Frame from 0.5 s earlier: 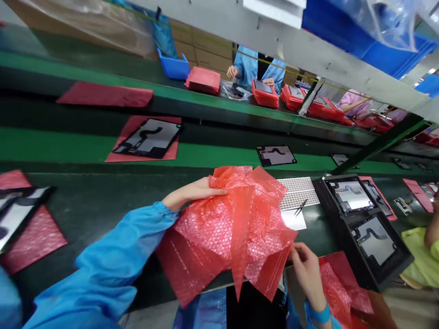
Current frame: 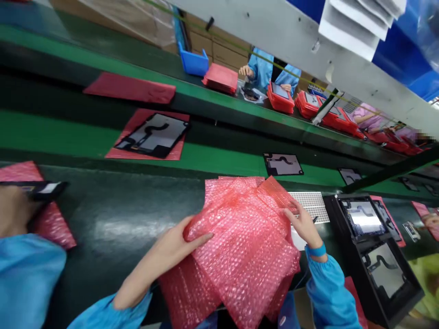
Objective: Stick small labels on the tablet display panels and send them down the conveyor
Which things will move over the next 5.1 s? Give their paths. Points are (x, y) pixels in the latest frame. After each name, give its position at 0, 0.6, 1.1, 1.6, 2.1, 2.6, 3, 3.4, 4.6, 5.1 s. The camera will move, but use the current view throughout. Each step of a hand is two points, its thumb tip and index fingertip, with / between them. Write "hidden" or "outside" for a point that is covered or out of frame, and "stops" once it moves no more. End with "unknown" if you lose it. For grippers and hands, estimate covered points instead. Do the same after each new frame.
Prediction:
bunch of pink bubble-wrap bags: (240, 247) (246, 237) (255, 242) (260, 223) (242, 233) (266, 242) stops
tablet display panel: (283, 164) (283, 164) (267, 162) (261, 162) (239, 128) (240, 222) stops
black tweezers: (314, 220) (314, 220) (314, 220) (314, 220) (314, 220) (314, 220) (309, 226) (299, 209) hidden (314, 183)
left hand: (209, 233)/(201, 218) (222, 203)/(203, 180) (260, 158)/(255, 154) (259, 151)/(255, 148) (231, 143)/(229, 137) (237, 233)/(228, 221) (276, 231)/(273, 221) (288, 251)/(290, 231) (277, 236)/(280, 196) (171, 215)/(166, 217)
right hand: (284, 211)/(288, 202) (290, 202)/(287, 202) (298, 216)/(293, 215) (241, 265)/(241, 229) (254, 248)/(244, 234) (296, 251)/(293, 251) (308, 221)/(312, 230) (295, 212)/(298, 214) unknown

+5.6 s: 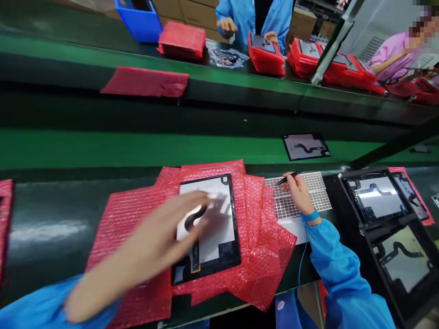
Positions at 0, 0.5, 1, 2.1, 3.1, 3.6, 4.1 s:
black tweezers: (288, 177) (290, 178) (289, 179) (274, 199) (231, 190) stops
left hand: (200, 223)/(209, 206) (267, 244)/(261, 227) (265, 248)/(261, 223) (264, 246)/(257, 228) (224, 246)/(222, 222) (225, 247)/(219, 217) (223, 246)/(219, 217)
right hand: (289, 175)/(284, 177) (288, 179)/(283, 179) (284, 180)/(281, 181) (268, 203)/(267, 205) (225, 191)/(230, 197) stops

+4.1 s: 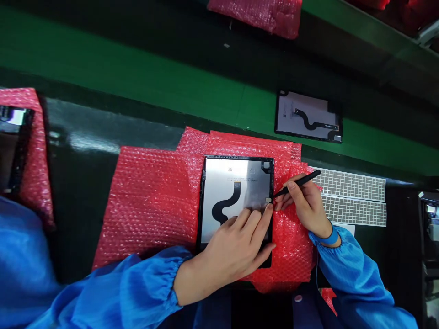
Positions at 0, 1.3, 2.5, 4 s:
black tweezers: (297, 184) (342, 224) (249, 184) (232, 175)
left hand: (271, 239)/(270, 206) (291, 243)/(302, 225) (266, 243)/(269, 220) (206, 186)/(209, 189)
right hand: (288, 182)/(285, 187) (335, 222)/(329, 222) (232, 182)/(239, 186) (215, 175)/(221, 178)

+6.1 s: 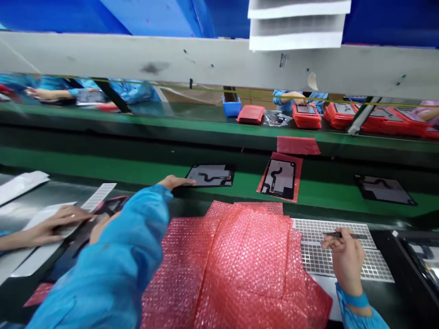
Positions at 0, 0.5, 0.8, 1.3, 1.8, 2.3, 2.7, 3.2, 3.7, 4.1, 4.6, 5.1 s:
tablet display panel: (220, 200) (228, 230) (252, 257) (254, 246) stops
black tweezers: (345, 236) (347, 233) (347, 235) (326, 226) (310, 212) (308, 221) (307, 221) (304, 230) (296, 229) stops
small label: hidden hidden hidden hidden hidden hidden (292, 227) (282, 239) (276, 240) stops
right hand: (341, 229)/(337, 232) (348, 227)/(343, 230) (344, 228)/(339, 232) (318, 221)/(317, 225) (303, 209)/(304, 214) (301, 219)/(301, 224) (301, 218)/(301, 223) (300, 226)/(299, 233) (291, 227)/(290, 233) stops

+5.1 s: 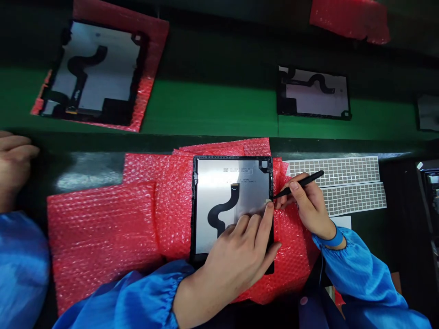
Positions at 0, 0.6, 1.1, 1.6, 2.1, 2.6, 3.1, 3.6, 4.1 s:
black tweezers: (298, 186) (342, 189) (335, 240) (334, 224) (333, 219) (342, 219) (340, 235) (337, 237) (336, 234)
left hand: (274, 237)/(271, 204) (277, 233)/(271, 199) (301, 266)/(310, 234) (296, 263)/(300, 234) (296, 260)/(302, 234) (300, 281)/(308, 245) (299, 282)/(318, 261) (293, 271)/(301, 252) (293, 270)/(302, 252)
right hand: (290, 183)/(287, 188) (338, 186)/(331, 187) (331, 239)/(324, 233) (326, 226)/(318, 227) (324, 219)/(320, 221) (335, 215)/(330, 217) (334, 233)/(329, 235) (328, 236)/(322, 240) (328, 234)/(324, 236)

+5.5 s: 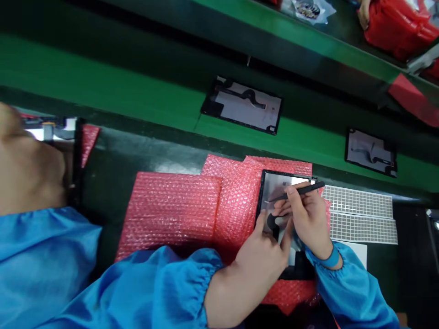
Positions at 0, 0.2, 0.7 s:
black tweezers: (296, 192) (288, 190) (286, 190)
left hand: (279, 254)/(296, 224) (280, 256)/(292, 229) (279, 256)/(289, 231)
right hand: (287, 186)/(285, 193) (279, 184)/(281, 192) (278, 182)/(278, 192)

